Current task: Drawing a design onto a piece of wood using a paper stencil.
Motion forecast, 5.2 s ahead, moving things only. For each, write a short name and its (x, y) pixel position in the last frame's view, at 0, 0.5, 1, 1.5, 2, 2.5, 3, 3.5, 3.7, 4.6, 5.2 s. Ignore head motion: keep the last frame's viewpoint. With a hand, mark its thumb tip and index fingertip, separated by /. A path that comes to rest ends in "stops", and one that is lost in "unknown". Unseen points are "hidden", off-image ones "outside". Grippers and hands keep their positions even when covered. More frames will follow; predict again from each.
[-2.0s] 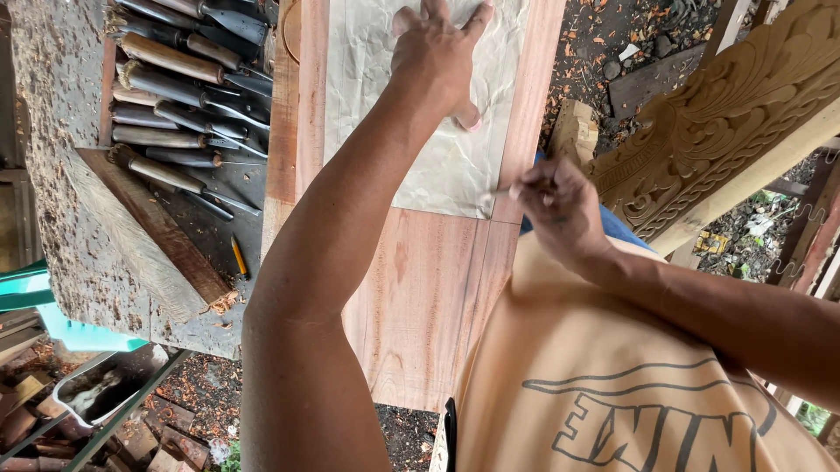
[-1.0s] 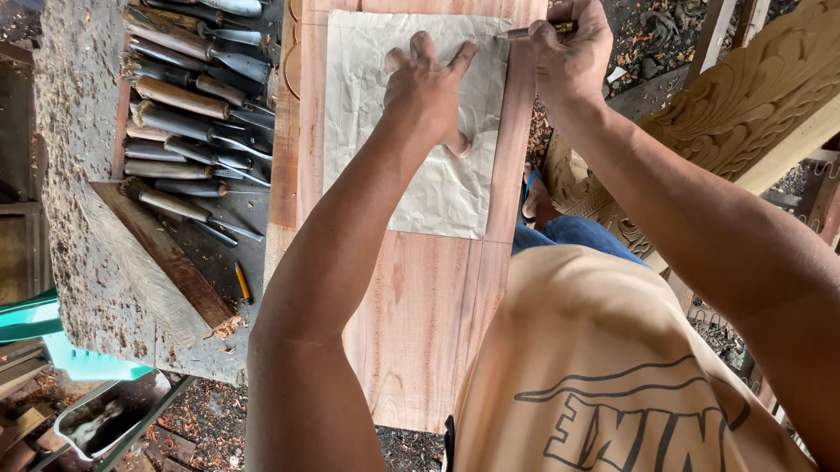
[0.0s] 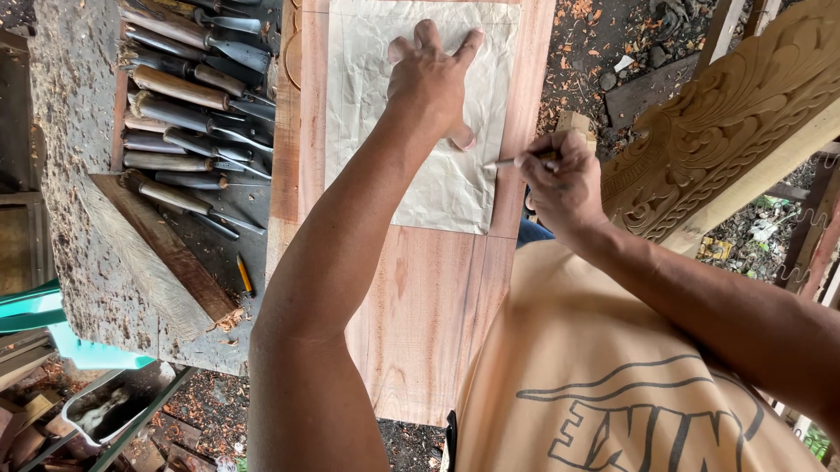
short pale yellow pencil with a red end: (522, 160) (512, 213) (542, 107) (536, 46) (513, 172) (506, 204) (559, 157) (536, 191) (553, 178) (557, 15) outside
left hand: (460, 155)/(471, 30) (459, 154)/(471, 30) (460, 155)/(475, 34) (456, 156)/(471, 39) (453, 156)/(470, 38) (453, 157)/(470, 39) (464, 147)/(470, 23) (542, 233)/(516, 208) (556, 237)/(537, 226) (462, 250)/(455, 235) (474, 247)/(439, 249)
right hand: (521, 156)/(533, 155) (509, 214)/(518, 207) (544, 104)/(553, 101) (540, 40)/(550, 33) (511, 167)/(521, 165) (503, 206)/(510, 201) (554, 160)/(569, 133) (531, 199)/(525, 195) (551, 188)/(536, 191) (549, 34)/(536, 33) outside

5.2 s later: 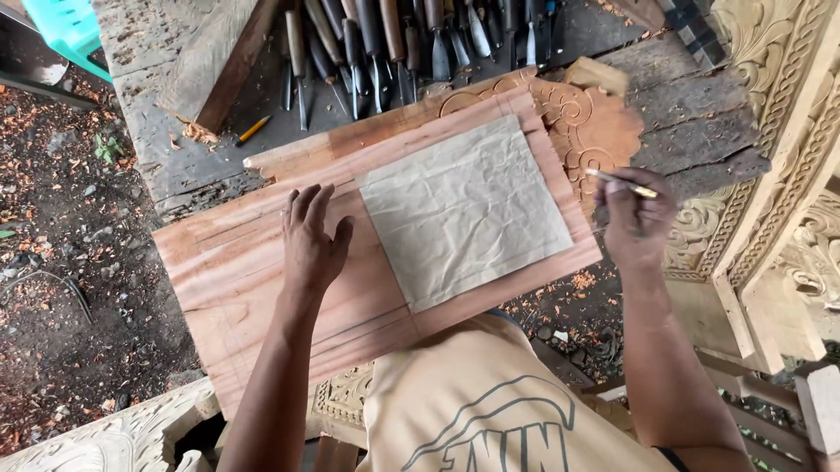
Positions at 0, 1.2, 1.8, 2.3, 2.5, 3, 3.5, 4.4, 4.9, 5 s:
short pale yellow pencil with a red end: (623, 184) (524, 132) (498, 123) (432, 233) (411, 230) (421, 220) (409, 227) (411, 222) (406, 227) (405, 226)
left hand: (348, 222)/(333, 192) (468, 262)/(437, 200) (470, 263)/(439, 203) (337, 207)/(352, 191) (376, 198)/(341, 142) (368, 176)/(341, 142) (369, 191)/(339, 145) (388, 201)/(338, 147) (360, 189)/(340, 145) (351, 184)/(340, 145)
right hand: (615, 183)/(618, 174) (513, 137)/(514, 129) (495, 122)/(495, 125) (428, 242)/(423, 233) (405, 236)/(404, 230) (418, 223)/(416, 220) (406, 232)/(403, 227) (404, 227)/(405, 223) (399, 232)/(399, 225) (399, 230)/(398, 224)

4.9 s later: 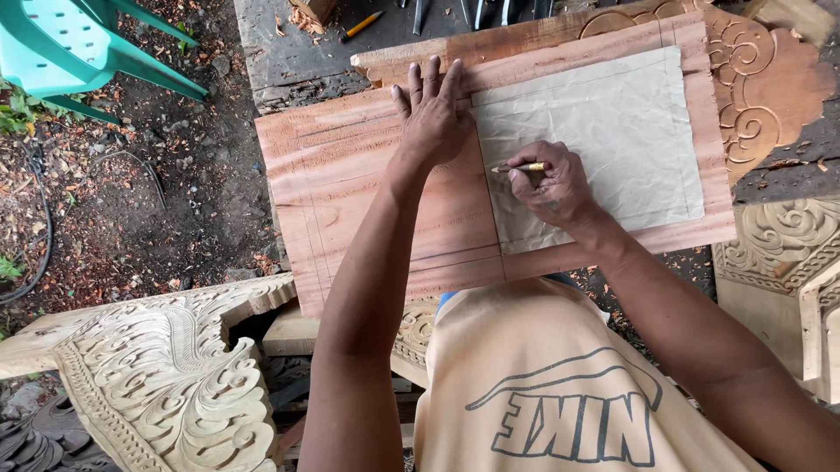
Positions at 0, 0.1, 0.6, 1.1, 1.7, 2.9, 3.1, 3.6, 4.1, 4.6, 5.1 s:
short pale yellow pencil with a red end: (522, 168) (522, 167) (529, 155) (523, 170) (514, 156) (532, 157) (530, 156) (512, 155) stops
left hand: (465, 117)/(454, 60) (457, 109)/(455, 60) (476, 119)/(456, 60) (466, 113)/(454, 59) (483, 127)/(451, 56) (478, 126)/(451, 56) (480, 114)/(451, 54) (484, 129)/(451, 56) (477, 107)/(453, 57) (483, 126)/(451, 59) (470, 116)/(454, 58)
right hand: (513, 172)/(514, 164) (514, 170)/(514, 163) (518, 163)/(519, 153) (515, 175)/(513, 162) (502, 159)/(504, 148) (522, 158)/(522, 150) (519, 159)/(521, 151) (500, 156)/(503, 150) (502, 157)/(504, 148) (498, 156)/(502, 149) (505, 157)/(507, 148)

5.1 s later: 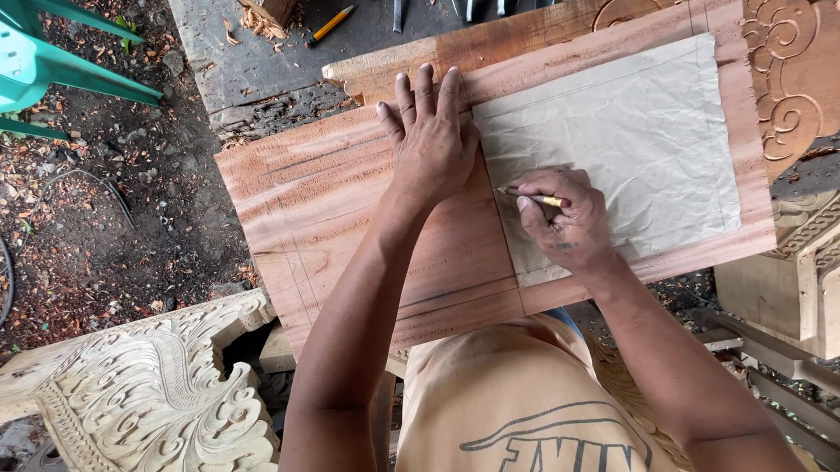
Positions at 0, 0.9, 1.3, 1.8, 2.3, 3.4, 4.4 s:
short pale yellow pencil with a red end: (534, 197) (528, 197) (528, 196) (534, 196) (542, 202) (705, 170) (678, 170)
left hand: (470, 136)/(447, 73) (494, 153)/(444, 74) (492, 152)/(444, 73) (462, 123)/(450, 71) (464, 124)/(450, 67) (524, 294)/(533, 254) (514, 267)/(526, 227)
right hand: (520, 199)/(522, 192) (515, 198)/(519, 191) (515, 197)/(519, 190) (519, 195)/(525, 190) (531, 205)/(533, 198) (691, 174)/(697, 151) (668, 172)/(670, 161)

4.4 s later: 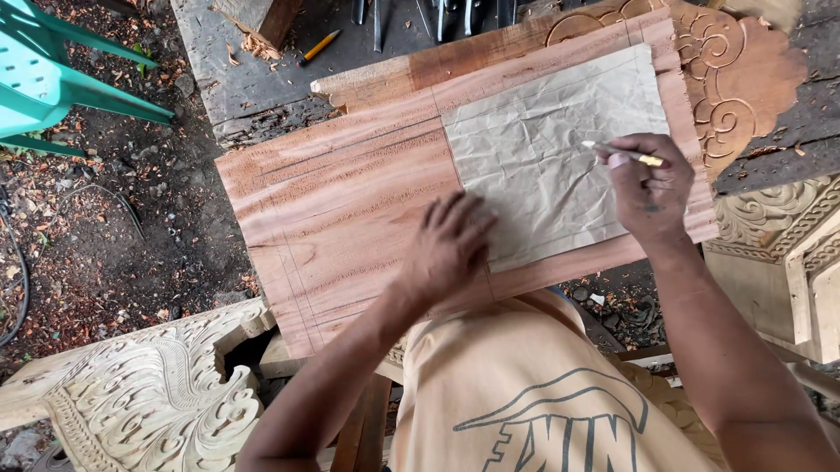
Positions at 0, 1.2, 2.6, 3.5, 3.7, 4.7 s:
short pale yellow pencil with a red end: (626, 153) (506, 180) (505, 181) (499, 175) (509, 177) (525, 208)
left hand: (488, 250)/(498, 213) (439, 103)/(440, 72) (459, 130)/(438, 72) (462, 135)/(439, 72) stops
right hand: (618, 155)/(619, 145) (498, 185)/(498, 177) (497, 184)/(497, 180) (493, 179)/(490, 176) (499, 180)/(499, 176) (514, 221)/(514, 210)

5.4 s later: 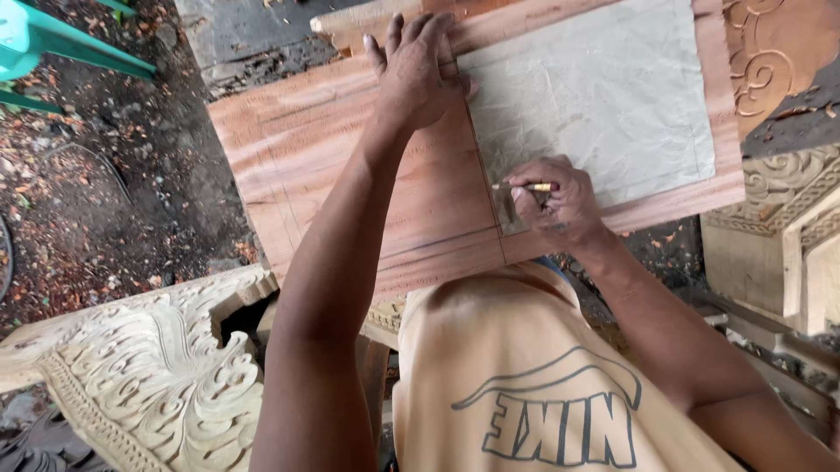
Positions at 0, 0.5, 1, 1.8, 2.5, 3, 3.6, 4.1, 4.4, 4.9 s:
short pale yellow pencil with a red end: (526, 186) (525, 190) (528, 185) (545, 169) (523, 130) (533, 137) (527, 188) (546, 171) (543, 146) (508, 130)
right hand: (519, 192)/(517, 183) (518, 194)/(515, 189) (522, 194)/(517, 185) (535, 171)/(535, 166) (510, 133)/(511, 129) (521, 138)/(521, 138) (519, 192)/(516, 185) (537, 174)/(533, 169) (534, 147)/(529, 144) (502, 135)/(497, 130)

